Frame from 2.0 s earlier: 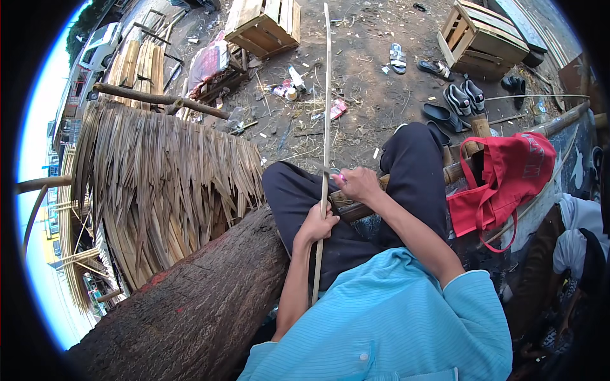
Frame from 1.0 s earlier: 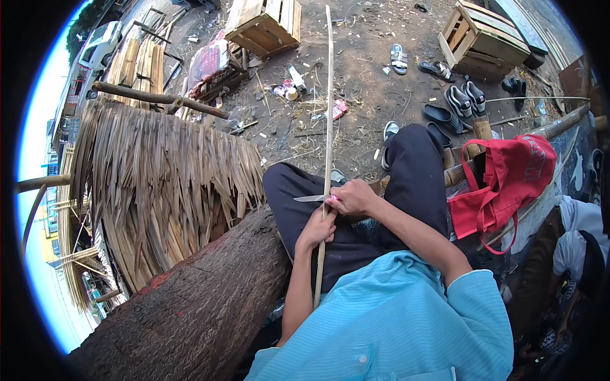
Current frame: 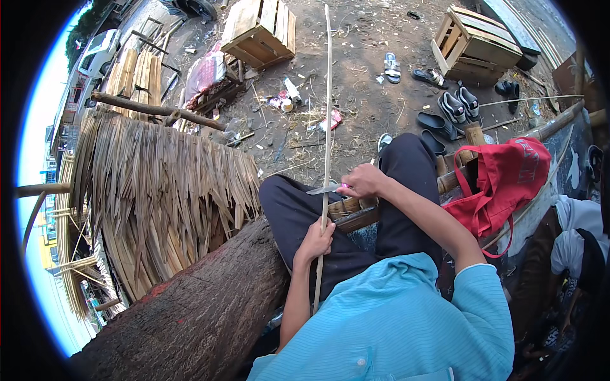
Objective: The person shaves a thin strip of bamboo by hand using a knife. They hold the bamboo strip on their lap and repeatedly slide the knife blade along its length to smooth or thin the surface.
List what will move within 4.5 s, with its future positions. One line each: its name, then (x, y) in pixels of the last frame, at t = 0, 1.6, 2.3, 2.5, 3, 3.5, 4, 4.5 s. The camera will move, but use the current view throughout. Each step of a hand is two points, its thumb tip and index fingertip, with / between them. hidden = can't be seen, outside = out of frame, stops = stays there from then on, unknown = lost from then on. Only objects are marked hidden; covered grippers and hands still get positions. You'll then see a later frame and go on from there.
long bamboo strip: (328, 160) (348, 152) (351, 151) (339, 154) (331, 175) (342, 174) (344, 167) (354, 162)
pink-handled knife: (334, 189) (349, 158) (365, 124) (342, 157) (335, 200) (344, 196) (347, 196) (361, 166)
left hand: (333, 221)/(331, 226) (340, 227)/(332, 228) (338, 234)/(332, 226) (337, 226)/(332, 218) (341, 216)/(340, 208) (348, 211)/(344, 204) (349, 210)/(347, 206) (354, 210)/(347, 206)
right hand: (337, 187)/(350, 183) (348, 153)/(361, 159) (362, 126)/(369, 139) (346, 158)/(357, 165) (339, 204)/(348, 195) (346, 200)/(355, 197) (348, 198)/(359, 197) (359, 171)/(371, 177)

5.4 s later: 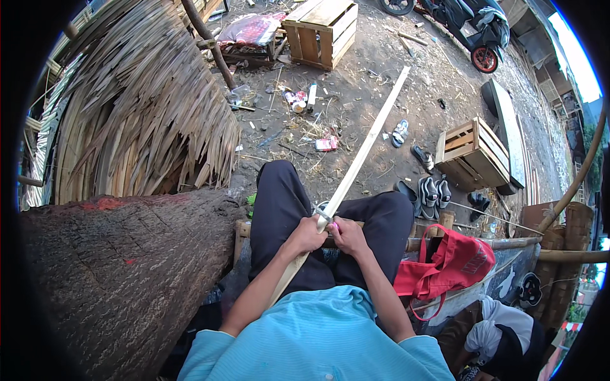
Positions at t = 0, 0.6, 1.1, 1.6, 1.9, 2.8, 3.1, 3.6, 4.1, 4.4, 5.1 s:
long bamboo strip: (344, 188) (340, 184) (340, 181) (339, 179) (339, 179) (334, 186) (333, 185) (333, 187) (333, 183) (333, 183) (342, 181)
pink-handled knife: (329, 220) (330, 209) (329, 216) (330, 212) (327, 216) (321, 224) (323, 218) (332, 204) (321, 222) (320, 223) (355, 184)
left hand: (327, 227)/(322, 223) (321, 226)/(314, 214) (319, 226)/(316, 215) (320, 226)/(316, 215) (320, 226)/(319, 215) (319, 228)/(319, 216) (319, 224)/(318, 215) (319, 221)/(318, 213) (316, 223)/(316, 215) stops
right hand: (329, 222)/(337, 226) (329, 209)/(342, 216) (326, 218)/(340, 219) (328, 214)/(341, 217) (330, 213)/(342, 216) (325, 222)/(334, 223) (326, 216)/(333, 220) (327, 210)/(336, 216) (324, 217)/(336, 219) (324, 216)/(336, 218) (345, 193)/(351, 203)

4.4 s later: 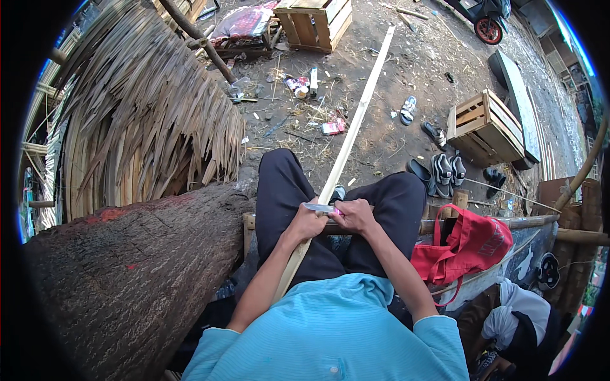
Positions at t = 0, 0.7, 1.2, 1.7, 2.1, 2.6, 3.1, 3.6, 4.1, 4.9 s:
long bamboo strip: (338, 167) (348, 165) (349, 163) stops
pink-handled knife: (329, 210) (363, 167) (345, 185) (339, 199) (342, 202) (353, 181) (343, 190) (349, 182) (351, 183) (345, 190)
right hand: (332, 202)/(344, 203) (353, 177)/(359, 187) (345, 186)/(353, 194) (342, 194)/(351, 202) (343, 195)/(352, 203) (350, 184)/(356, 196) (344, 190)/(351, 199) (349, 184)/(354, 194) (348, 187)/(353, 197) (345, 186)/(352, 193)

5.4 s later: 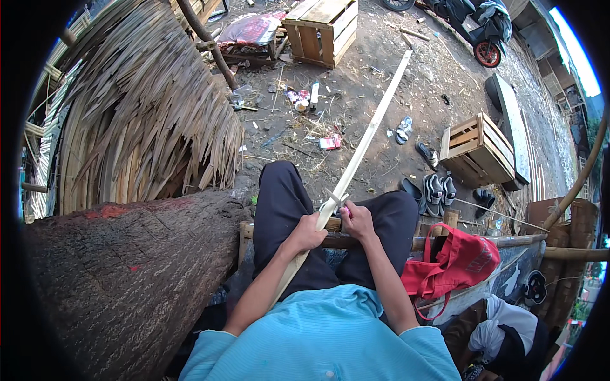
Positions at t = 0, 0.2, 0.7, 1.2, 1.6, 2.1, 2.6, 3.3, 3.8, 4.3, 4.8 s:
long bamboo strip: (346, 178) (347, 179) (347, 181) (345, 181) (332, 195) (337, 196) (336, 188) (342, 183) (338, 183) (341, 181) (343, 177)
pink-handled knife: (341, 205) (336, 209) (337, 210) (368, 184) (332, 219) (329, 226) (326, 218) (327, 214) (325, 204) (328, 205) (328, 209)
right hand: (341, 204)/(347, 208) (336, 210)/(343, 215) (335, 208)/(345, 216) (366, 186)/(364, 195) (337, 218)/(341, 224) (327, 224)/(337, 226) (328, 213)/(339, 218) (326, 211)/(334, 219) (325, 204)/(337, 211) (327, 208)/(339, 212) (330, 206)/(344, 211)

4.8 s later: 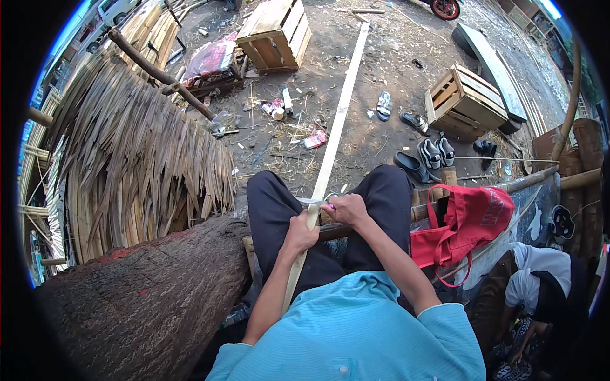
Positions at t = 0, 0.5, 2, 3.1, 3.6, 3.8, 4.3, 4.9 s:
long bamboo strip: (326, 170) (319, 177) (334, 172) (327, 177) (328, 177) (329, 174) (335, 178) (326, 149)
pink-handled knife: (320, 204) (317, 202) (327, 209) (327, 213) (339, 180) (323, 209) (335, 185) (345, 177)
left hand: (316, 220)/(311, 213) (315, 219)/(311, 213) (322, 224)/(318, 214) (318, 222)/(315, 214) (319, 223)/(315, 215) (321, 223)/(316, 214) (324, 224)/(316, 216) (313, 206)/(304, 201)
right hand: (321, 201)/(337, 202) (318, 199)/(332, 200) (328, 207)/(340, 211) (327, 206)/(339, 212) (337, 181)/(347, 192) (326, 209)/(337, 213) (335, 186)/(341, 191) (338, 176)/(340, 179)

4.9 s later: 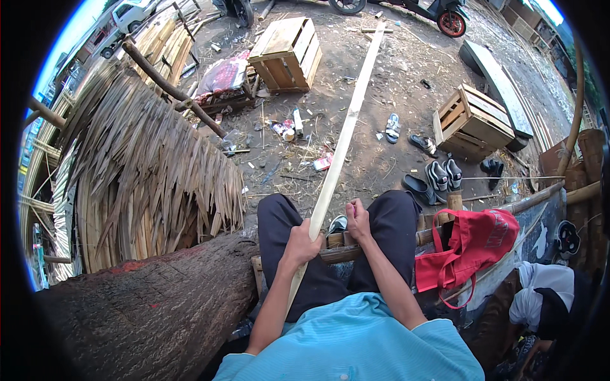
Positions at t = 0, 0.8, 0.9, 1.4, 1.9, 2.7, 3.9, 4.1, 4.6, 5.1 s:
long bamboo strip: (333, 176) (320, 162) (321, 177) (312, 223) (280, 200) (275, 211) (288, 88) (276, 85) (256, 168) (297, 245)
pink-handled knife: (351, 202) (348, 204) (346, 204) (337, 190) (335, 163) (298, 197) (335, 197) (345, 210) (344, 210) (307, 234)
left hand: (320, 231)/(311, 226) (317, 182)/(306, 171) (321, 185)/(313, 176) (336, 206)/(333, 202) (337, 226)/(325, 222) (213, 214)/(230, 214) (238, 40)/(284, 57) (185, 50)/(256, 58) (189, 156)/(217, 130) (287, 284)/(283, 274)
right hand: (344, 202)/(347, 204) (341, 196)/(344, 198) (340, 195)/(339, 197) (333, 203)/(338, 189) (331, 158)/(333, 156) (307, 208)/(304, 208) (338, 202)/(337, 210) (346, 213)/(344, 222) (347, 214)/(345, 220) (315, 238)/(315, 241)

